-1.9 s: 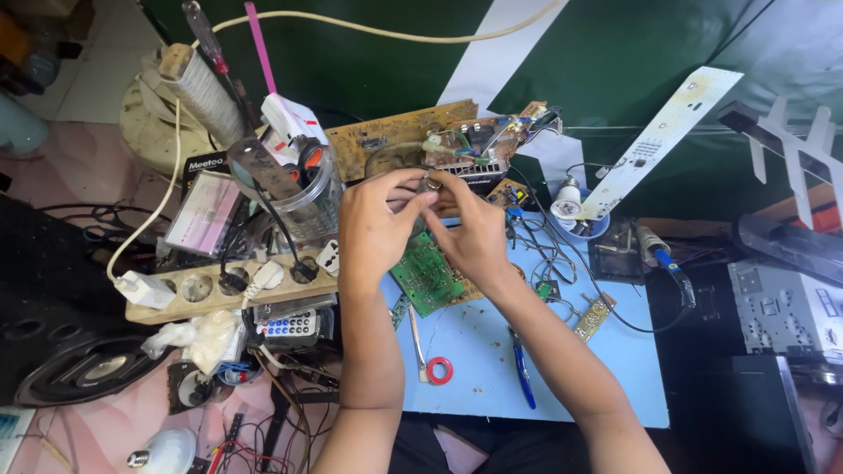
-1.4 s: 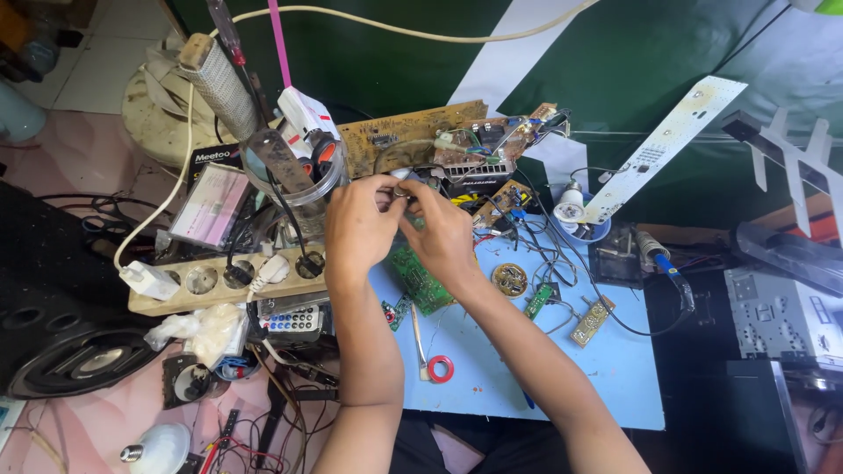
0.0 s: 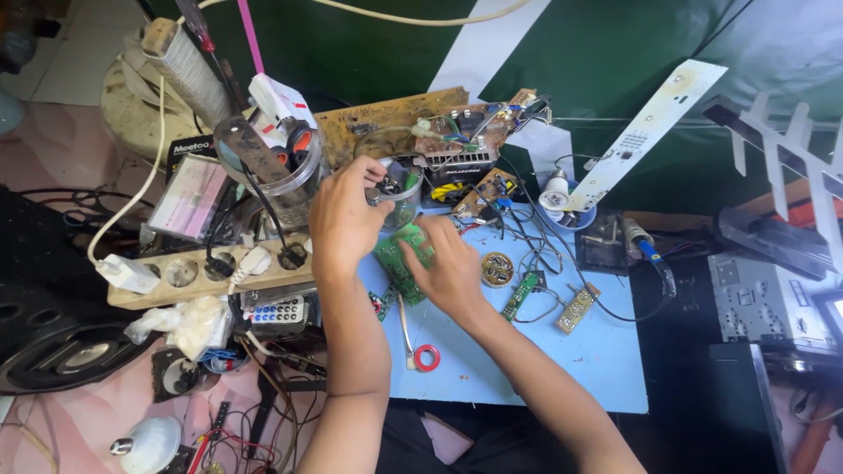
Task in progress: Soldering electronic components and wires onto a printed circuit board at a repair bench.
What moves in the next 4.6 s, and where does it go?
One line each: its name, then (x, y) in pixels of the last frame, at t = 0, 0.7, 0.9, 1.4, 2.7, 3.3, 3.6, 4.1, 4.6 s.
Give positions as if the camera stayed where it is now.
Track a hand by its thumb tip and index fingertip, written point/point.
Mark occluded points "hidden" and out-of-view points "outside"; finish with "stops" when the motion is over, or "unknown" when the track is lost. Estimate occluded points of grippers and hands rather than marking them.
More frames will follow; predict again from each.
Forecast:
narrow green circuit board: (520, 295) (526, 295) (532, 294) (571, 289) (521, 197) (547, 217) (548, 217) (540, 210) (547, 212)
left hand: (389, 207)/(384, 179) (510, 229)/(514, 213) (521, 238)/(528, 220) (532, 270)/(550, 245) (493, 206)/(499, 179) (516, 202)/(536, 185) (511, 221)/(525, 191) (504, 213)/(511, 195) (508, 215)/(517, 198)
right hand: (403, 242)/(412, 224) (510, 318)/(533, 305) (505, 313)/(533, 299) (551, 310)/(575, 293) (541, 199)/(538, 196) (551, 228)/(548, 226) (557, 222)/(551, 222) (554, 211)/(550, 200) (562, 210)/(557, 190)

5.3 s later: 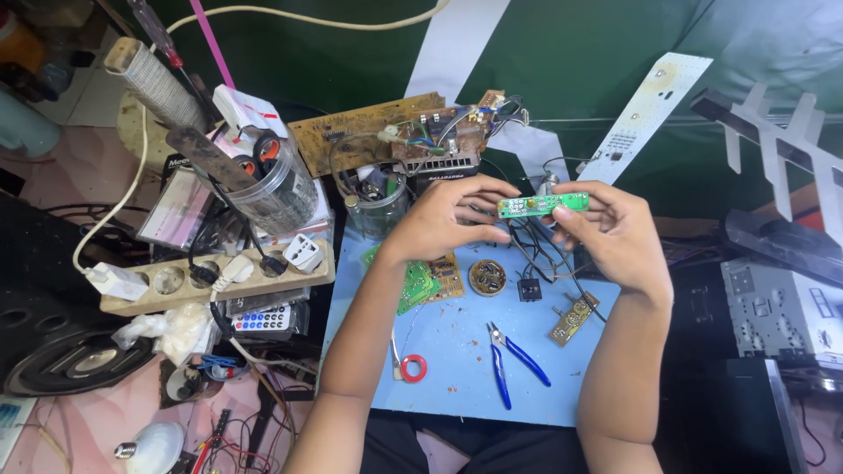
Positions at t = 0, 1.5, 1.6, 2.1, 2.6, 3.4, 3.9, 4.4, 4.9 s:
narrow green circuit board: (543, 204) (475, 307) (473, 316) (463, 310) (463, 309) (470, 276) (473, 273) (466, 264) (461, 261)
blue soldering iron: (641, 252) (641, 252) (641, 252) (641, 252) (641, 252) (641, 252) (639, 259) (634, 265) (621, 198)
black terminal block with wires: (528, 288) hidden hidden (531, 286) (544, 281) stops
left hand: (509, 241)/(517, 191) (453, 306)/(462, 290) (449, 314)/(459, 299) (440, 308)/(448, 294) (438, 306)/(447, 294) (451, 279)/(453, 267) (454, 278)/(458, 263) (449, 269)/(452, 257) (445, 265)/(446, 255)
right hand: (557, 214)/(553, 190) (480, 298)/(497, 262) (473, 298)/(495, 263) (521, 297)/(541, 278) (541, 289)/(552, 273) (685, 295)/(704, 275) (637, 265)/(649, 259) (631, 275)/(656, 261) (615, 183)/(621, 201)

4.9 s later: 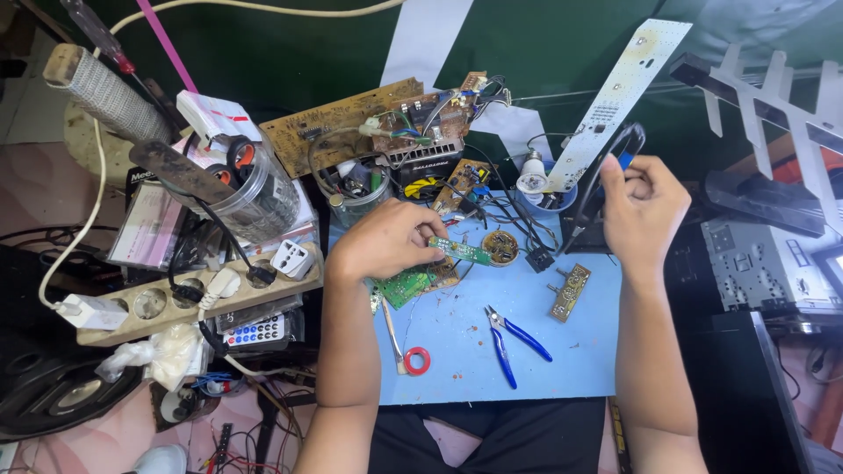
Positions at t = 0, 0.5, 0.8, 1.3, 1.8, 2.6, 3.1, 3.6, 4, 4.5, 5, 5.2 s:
narrow green circuit board: (461, 250) (462, 251) (461, 251) (458, 254) (457, 270) hidden hidden hidden (455, 263) stops
blue soldering iron: (616, 171) (593, 191) (628, 201) (633, 205) (613, 203) (551, 224) (543, 226) (559, 233) (569, 221) (562, 235) (553, 247) (555, 250)
left hand: (444, 256)/(443, 245) (445, 256)/(443, 242) (445, 256)/(443, 242) (445, 256)/(446, 245) (439, 271)/(447, 257) (536, 232)/(561, 181) (540, 234)/(554, 180) (549, 239)/(558, 203) (489, 200)/(489, 171) (480, 202)/(482, 176) (484, 203)/(488, 182) (484, 220)/(487, 196)
right hand: (608, 156)/(614, 173) (601, 211)/(600, 188) (720, 210)/(643, 193) (635, 207)/(650, 195) (624, 205)/(657, 190) (557, 225)/(572, 219) (549, 267)/(565, 265) (538, 232)/(550, 223) (545, 224)/(554, 214) (538, 236)/(546, 224) (529, 247)/(537, 234) (530, 248)/(537, 238)

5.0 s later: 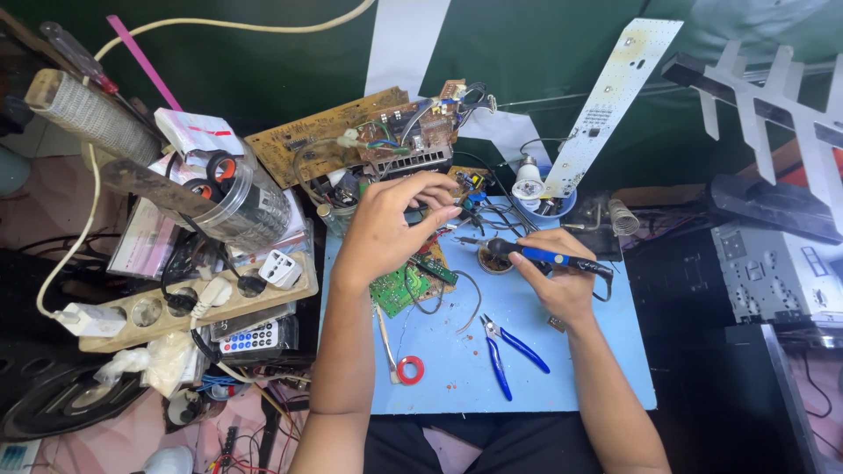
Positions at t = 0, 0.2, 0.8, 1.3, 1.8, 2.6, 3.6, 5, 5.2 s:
blue soldering iron: (536, 254) (538, 256) (540, 250) (542, 250) (536, 243) (518, 244) stops
left hand: (454, 211)/(459, 189) (454, 228)/(458, 203) (419, 275)/(425, 259) (418, 278)/(422, 258) (431, 281)/(431, 263) (423, 279)/(418, 256) (421, 280)/(416, 256) (423, 276)/(410, 249) (421, 272)/(405, 248)
right hand: (512, 254)/(520, 241) (513, 255)/(520, 244) (519, 249)/(523, 243) (516, 250)/(520, 245) (516, 242)/(512, 241) (491, 252)/(497, 241) stops

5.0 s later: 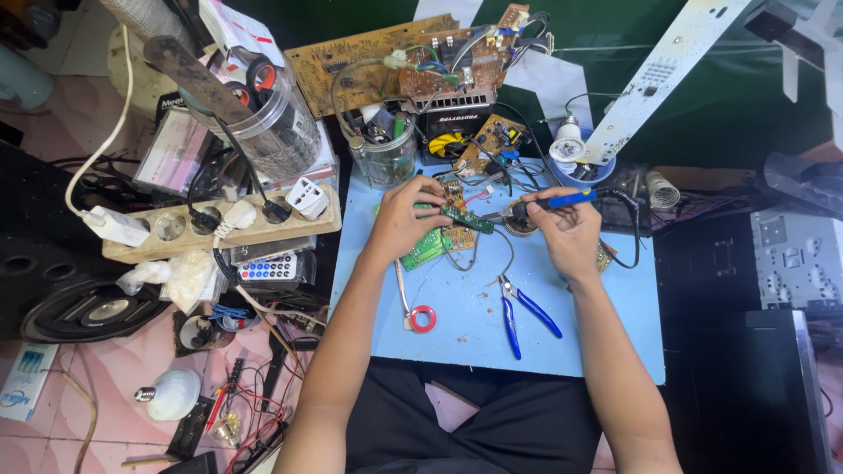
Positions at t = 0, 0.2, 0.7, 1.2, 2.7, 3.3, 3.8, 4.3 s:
blue soldering iron: (560, 201) (562, 201) (568, 200) (576, 200) (627, 204) (602, 193) stops
red solder spool: (421, 319) (421, 319) (424, 319) (427, 302) (392, 253) stops
left hand: (451, 221)/(441, 193) (451, 216)/(437, 191) (433, 326)/(426, 298) (422, 321)/(429, 292) (403, 272)/(392, 232) stops
right hand: (529, 204)/(537, 195) (532, 203)/(540, 195) (537, 201)/(545, 194) (543, 201)/(552, 193) (594, 196)/(609, 190) (573, 190)/(585, 183) stops

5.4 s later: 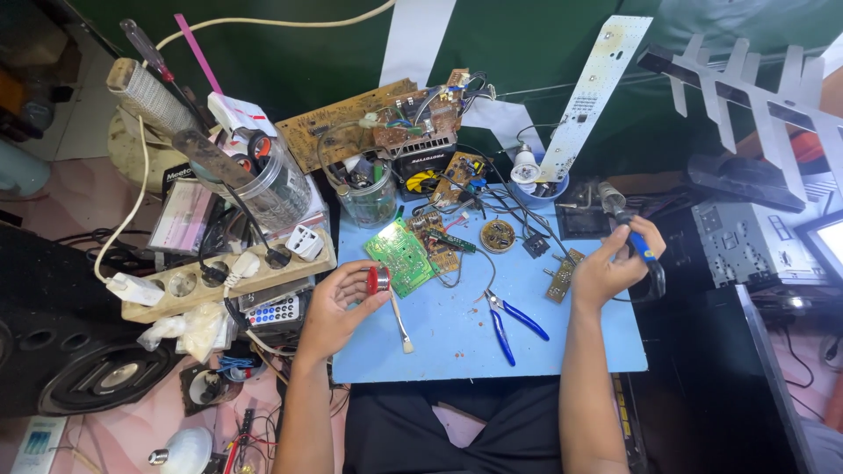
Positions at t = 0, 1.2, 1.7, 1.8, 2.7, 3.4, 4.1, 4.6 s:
blue soldering iron: (635, 238) (620, 216) (617, 210) stops
red solder spool: (378, 279) (374, 281) (390, 282) (394, 280) (445, 231) (435, 222) (457, 249) (455, 241)
left hand: (390, 297)/(378, 261) (386, 299)/(375, 263) (400, 302)/(392, 264) (406, 299)/(399, 261) (450, 246)/(454, 213) (445, 241)/(432, 213) (457, 265)/(461, 236) (463, 253)/(463, 226)
right hand: (630, 225)/(634, 225) (612, 203)/(617, 201) (596, 212)/(624, 211) (583, 222)/(618, 224) (467, 204)/(464, 204) (486, 278)/(447, 241) (467, 241)/(465, 238) (472, 230)/(466, 226)

